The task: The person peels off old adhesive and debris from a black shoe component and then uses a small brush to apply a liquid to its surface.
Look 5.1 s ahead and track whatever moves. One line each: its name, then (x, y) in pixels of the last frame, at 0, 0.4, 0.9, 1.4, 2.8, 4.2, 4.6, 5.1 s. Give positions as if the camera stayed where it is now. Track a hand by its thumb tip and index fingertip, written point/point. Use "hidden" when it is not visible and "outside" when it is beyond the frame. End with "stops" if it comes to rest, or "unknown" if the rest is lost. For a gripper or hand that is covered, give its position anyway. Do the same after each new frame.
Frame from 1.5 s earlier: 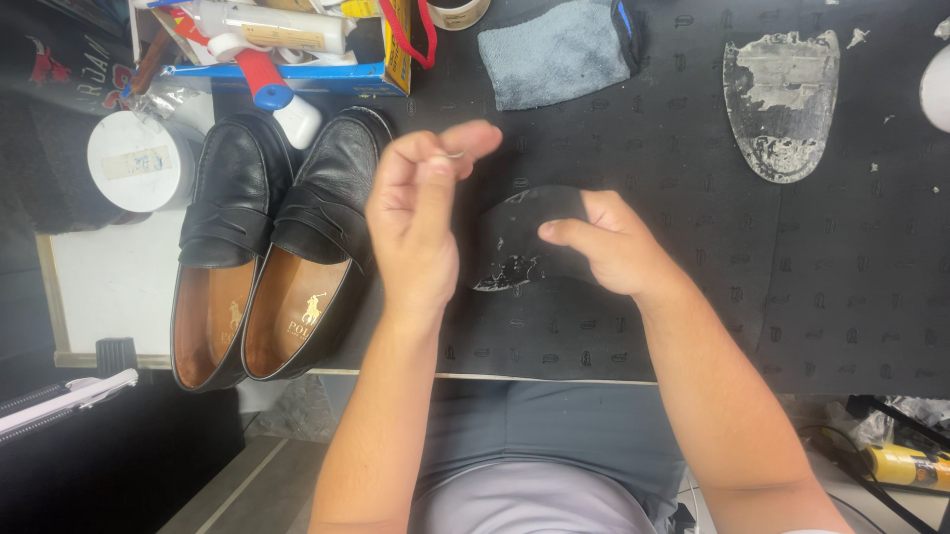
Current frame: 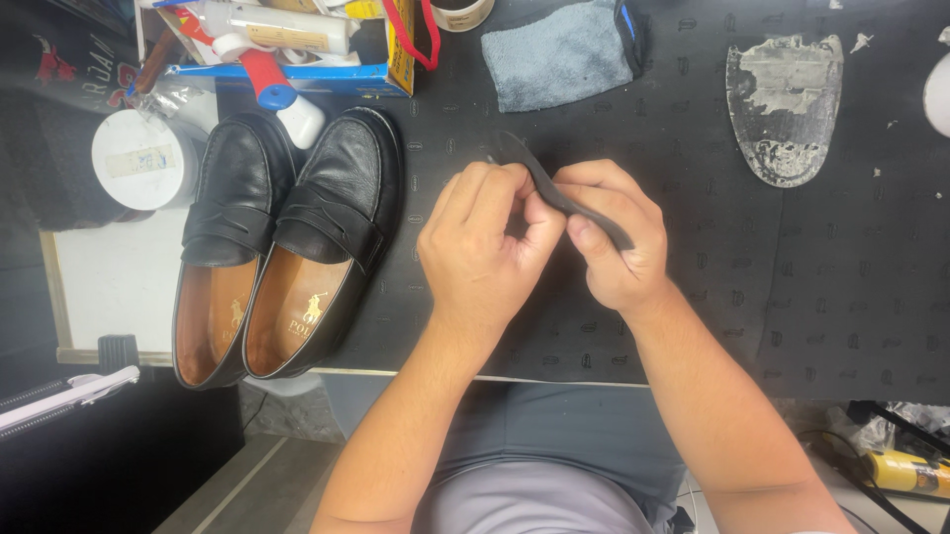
black rubber half sole: (561, 196) (564, 204) (567, 213) (565, 231) (566, 169) (542, 210) stops
left hand: (533, 192)/(526, 187) (521, 211)/(517, 205) (532, 208)/(546, 173) (527, 225)/(521, 211) (548, 152)/(556, 144) (552, 160)/(557, 168) stops
right hand: (571, 218)/(558, 194) (602, 208)/(579, 196) (585, 195)/(575, 187) (578, 200)/(561, 194) (686, 172)/(701, 147) (581, 185)/(575, 169) (582, 188)/(572, 166) (582, 195)/(564, 172)

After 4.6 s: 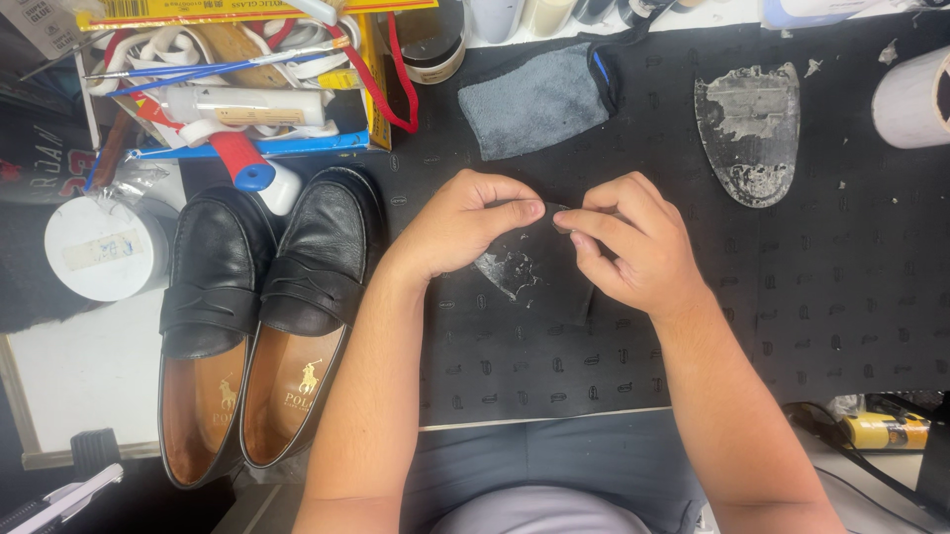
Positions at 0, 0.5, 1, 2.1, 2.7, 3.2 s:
black rubber half sole: (537, 261) (537, 262) (537, 261) (541, 255) (540, 253) (545, 207)
left hand: (540, 211)/(544, 213) (542, 214)/(545, 215) (542, 215)/(546, 216) (540, 209)/(546, 211) (542, 207)/(547, 211) (527, 179)/(535, 182)

